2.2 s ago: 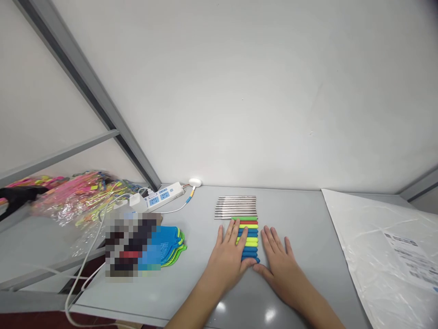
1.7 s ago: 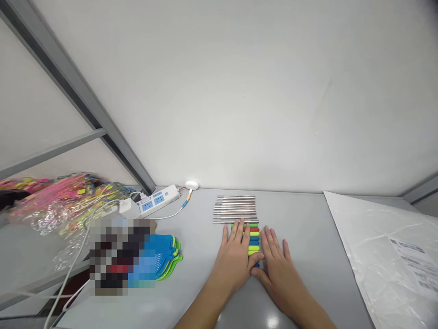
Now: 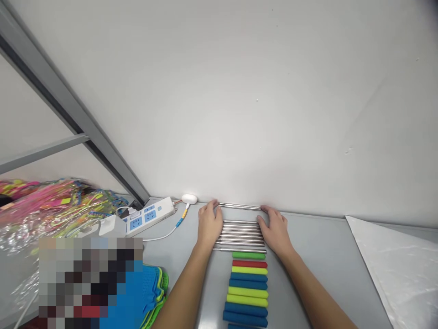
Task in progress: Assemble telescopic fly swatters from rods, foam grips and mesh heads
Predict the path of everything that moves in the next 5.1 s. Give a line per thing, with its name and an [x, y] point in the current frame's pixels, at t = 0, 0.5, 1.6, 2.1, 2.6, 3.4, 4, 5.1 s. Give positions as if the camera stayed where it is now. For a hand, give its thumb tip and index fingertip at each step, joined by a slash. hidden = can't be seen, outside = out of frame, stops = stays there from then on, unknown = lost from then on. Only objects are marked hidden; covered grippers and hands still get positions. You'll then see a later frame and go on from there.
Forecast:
row of colored foam grips: [248, 287] [248, 287] [248, 287] [248, 287] [248, 287] [248, 287] [248, 287] [250, 298]
metal telescopic rod: [240, 205] [240, 208] [241, 220] stops
blue foam grip: [243, 327] [243, 327] [243, 327] [243, 327] [243, 327] [243, 327] [243, 327] outside
left hand: [219, 207]/[219, 200] [216, 205]/[220, 206] [220, 223]/[224, 217] [226, 228]/[226, 214] [220, 225]/[216, 211] [223, 228]/[216, 212] [215, 281]/[207, 249] outside/[227, 285]
right hand: [261, 216]/[261, 208] [263, 218]/[264, 207] [260, 222]/[256, 223] [263, 220]/[256, 221] [272, 222]/[278, 205] [276, 241]/[281, 221] [284, 277]/[288, 246] [279, 311]/[294, 270]

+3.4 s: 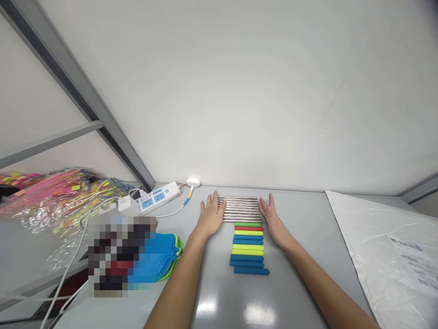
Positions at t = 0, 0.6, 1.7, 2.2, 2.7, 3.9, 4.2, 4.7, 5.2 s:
left hand: [225, 201]/[217, 192] [221, 238]/[212, 218] [247, 276]/[231, 240] [242, 277]/[227, 247] [240, 280]/[226, 252] [232, 296]/[226, 268] [235, 303]/[239, 283] [234, 301]/[239, 271] [233, 302]/[239, 272]
right hand: [268, 207]/[272, 194] [274, 229]/[278, 210] [271, 250]/[282, 226] [259, 278]/[273, 249] [255, 275]/[269, 246] [283, 290]/[286, 257] [286, 292]/[284, 260] [239, 201]/[240, 194] unknown

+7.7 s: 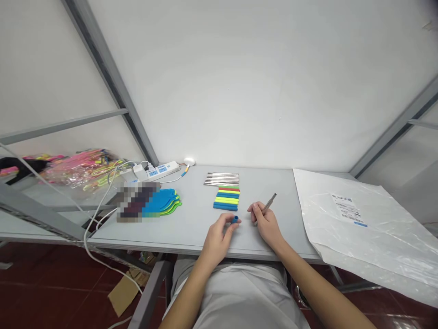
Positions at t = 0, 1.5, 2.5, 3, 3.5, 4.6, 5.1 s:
metal telescopic rod: [266, 208] [263, 212] [266, 212] [196, 208] [154, 206] [243, 222] [243, 221]
blue foam grip: [233, 219] [237, 227] [246, 220] [193, 221] [155, 225] [227, 234] [225, 230]
blue mesh swatter head: [159, 201] [159, 201] [159, 201] [159, 201] [155, 207] [279, 205] [281, 206]
left hand: [236, 223]/[237, 219] [242, 227]/[248, 222] [231, 199]/[244, 211] [192, 219]/[198, 224] [155, 218]/[162, 217] [234, 232]/[239, 227] [235, 229]/[240, 224]
right hand: [254, 204]/[249, 213] [271, 196]/[261, 202] [271, 199]/[265, 217] [194, 202]/[195, 205] [163, 216]/[156, 205] [273, 211]/[272, 225] [271, 211]/[271, 224]

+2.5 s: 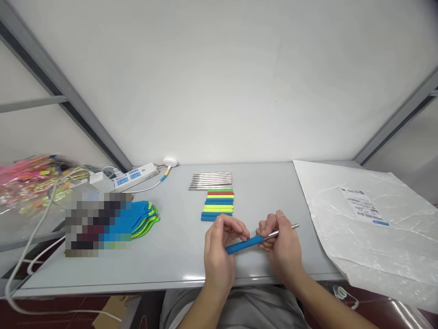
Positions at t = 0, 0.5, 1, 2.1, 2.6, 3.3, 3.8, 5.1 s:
metal telescopic rod: [273, 235] [170, 238] [107, 240] [241, 245] [241, 243] [241, 239] [252, 248] [248, 244]
blue foam grip: [244, 244] [162, 258] [103, 270] [219, 262] [217, 256] [218, 252] [229, 262] [202, 262]
blue mesh swatter head: [128, 220] [128, 220] [123, 230] [287, 215] [290, 217] [286, 216] [302, 220] [301, 222]
left hand: [220, 217]/[240, 234] [161, 258]/[174, 260] [103, 262]/[121, 253] [229, 260]/[236, 249] [229, 256]/[237, 245] [232, 250]/[240, 241] [240, 259]/[248, 246] [236, 252]/[236, 263]
right hand: [276, 209]/[270, 236] [161, 234]/[166, 233] [130, 244]/[120, 229] [279, 225]/[280, 245] [277, 225]/[278, 242] [272, 225]/[275, 242] [275, 227]/[269, 232] [267, 233]/[260, 234]

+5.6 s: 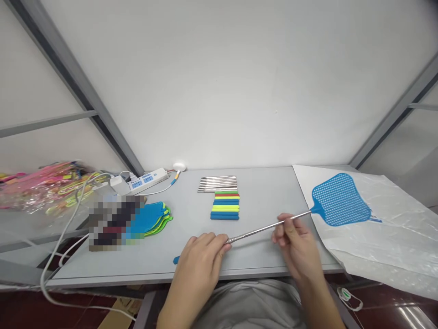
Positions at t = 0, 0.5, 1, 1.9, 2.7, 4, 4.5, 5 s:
metal telescopic rod: [260, 229] [258, 229] [248, 232] [278, 232] [254, 232] [249, 236] [259, 238] [257, 244]
blue foam grip: [195, 252] [189, 221] [148, 254] [171, 260] [76, 268] [68, 265] [79, 285] [154, 280]
blue mesh swatter head: [340, 200] [365, 244] [356, 218] [383, 211] [410, 208] [415, 221] [410, 208] [351, 211]
left hand: [225, 245]/[228, 247] [237, 248]/[249, 254] [197, 230]/[202, 255] [219, 234]/[225, 256] [112, 249]/[145, 264] [114, 243]/[131, 259] [121, 258]/[148, 271] [189, 257]/[216, 262]
right hand: [288, 217]/[280, 217] [282, 227]/[272, 229] [291, 220]/[282, 223] [259, 229]/[249, 237] [290, 220]/[282, 224] [360, 211]/[358, 218] [338, 213]/[327, 220] [274, 231]/[262, 238]

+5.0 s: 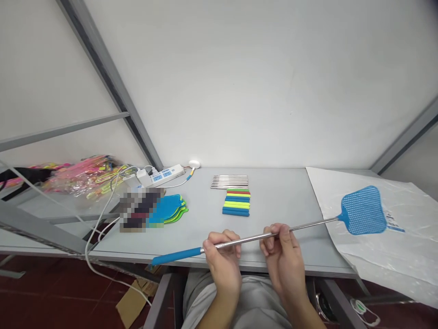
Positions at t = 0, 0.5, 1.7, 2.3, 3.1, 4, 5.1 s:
metal telescopic rod: [267, 236] [243, 224] [261, 233] [287, 224] [302, 199] [290, 201] hidden
blue foam grip: [177, 256] [154, 232] [209, 232] [258, 238] [308, 209] [294, 218] hidden
blue mesh swatter head: [363, 211] [339, 214] [346, 236] [331, 206] [295, 181] [286, 183] [270, 180]
blue foam grip: [235, 214] [235, 214] [235, 214] [235, 214] [235, 214] [235, 214] [232, 230]
left hand: [205, 241]/[228, 248] [178, 222]/[194, 228] [199, 222]/[205, 223] [260, 243]/[259, 230] [216, 224]/[216, 211] [221, 224]/[223, 214] [226, 235]/[226, 230]
right hand: [283, 226]/[272, 232] [326, 208]/[306, 210] [319, 228]/[312, 207] [281, 222]/[263, 213] [303, 206]/[302, 199] [290, 205]/[297, 195] [209, 174]/[209, 171]

